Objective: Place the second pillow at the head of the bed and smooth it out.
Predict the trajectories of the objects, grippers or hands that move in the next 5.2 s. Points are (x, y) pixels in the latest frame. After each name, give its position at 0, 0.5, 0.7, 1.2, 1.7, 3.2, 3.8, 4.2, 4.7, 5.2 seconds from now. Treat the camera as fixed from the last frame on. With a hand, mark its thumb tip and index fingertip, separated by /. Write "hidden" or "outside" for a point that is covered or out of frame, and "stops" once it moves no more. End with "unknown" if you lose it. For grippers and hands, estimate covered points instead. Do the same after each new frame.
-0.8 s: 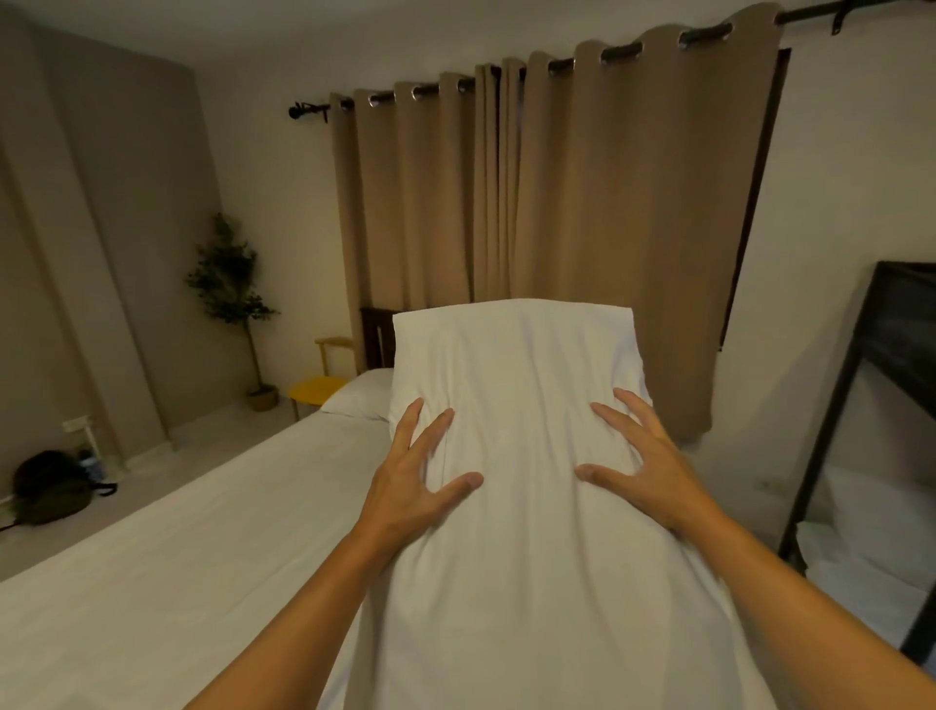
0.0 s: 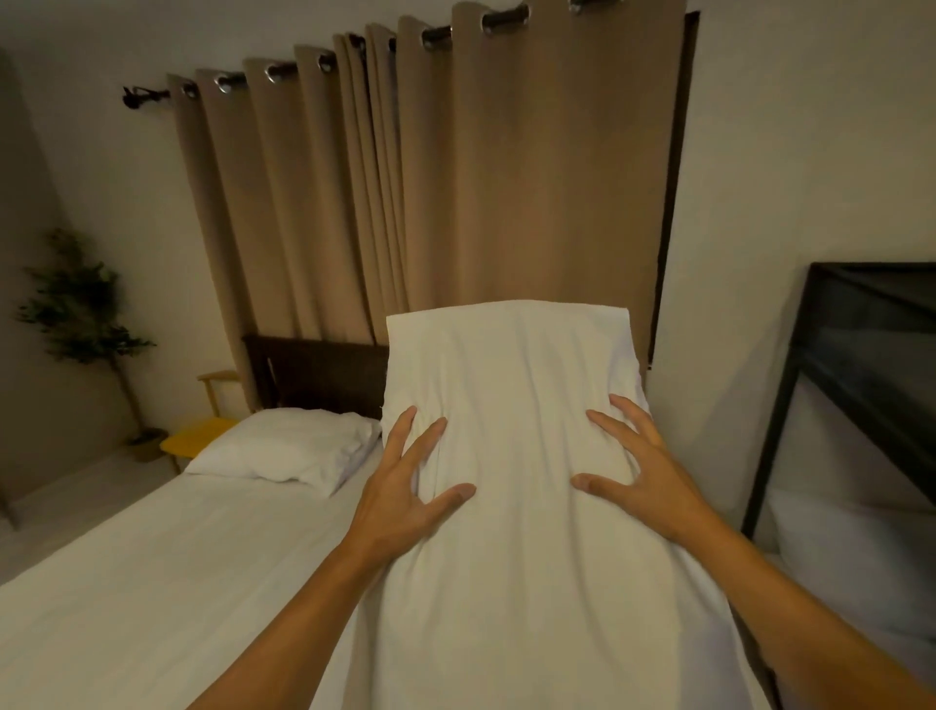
white pillow: (524, 493) (554, 443) (553, 419) (524, 392) (459, 393) (439, 476) (437, 486) stops
left hand: (471, 484)/(443, 414) (527, 414)/(504, 371) (530, 390)/(511, 354) (521, 362)/(499, 338) (469, 367)/(439, 353) (438, 444)/(415, 445) (426, 456)/(405, 466) (412, 439)/(396, 439) (433, 441)/(418, 441) (457, 454)/(441, 452)
right hand: (578, 478)/(589, 411) (599, 411)/(607, 370) (593, 385)/(599, 350) (563, 353)/(557, 331) (496, 355)/(485, 337) (449, 426)/(433, 421) (441, 429)/(433, 425) (417, 438)/(407, 435) (436, 435)/(426, 435) (457, 442)/(446, 440)

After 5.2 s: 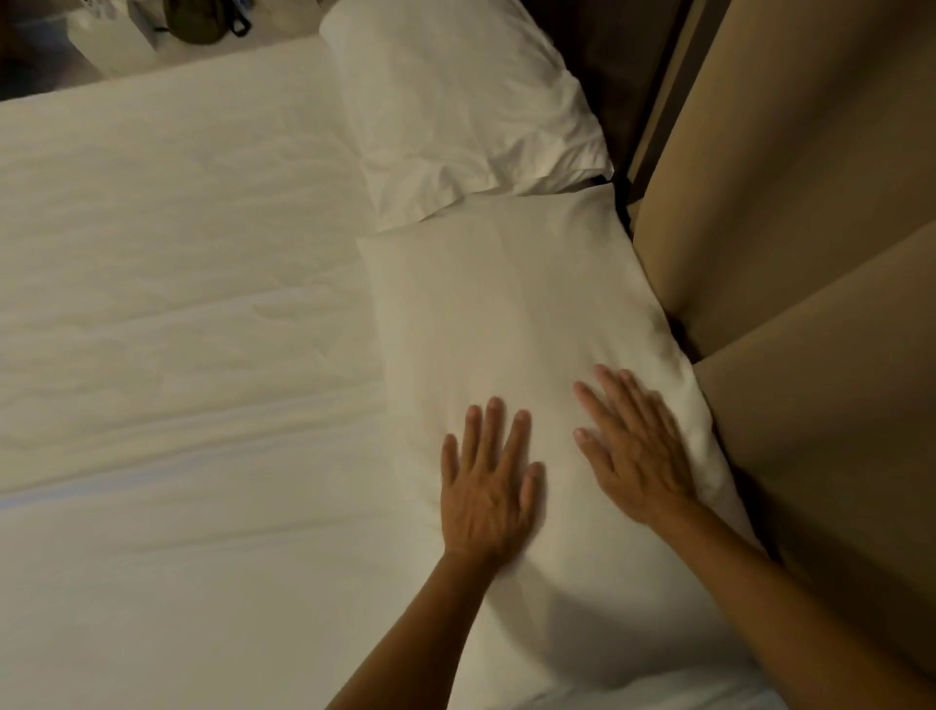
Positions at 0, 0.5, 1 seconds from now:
left hand: (532, 464)/(515, 412) (556, 541)/(537, 481) (512, 564)/(487, 509)
right hand: (585, 428)/(584, 384) (611, 489)/(612, 439) (614, 509)/(619, 458)

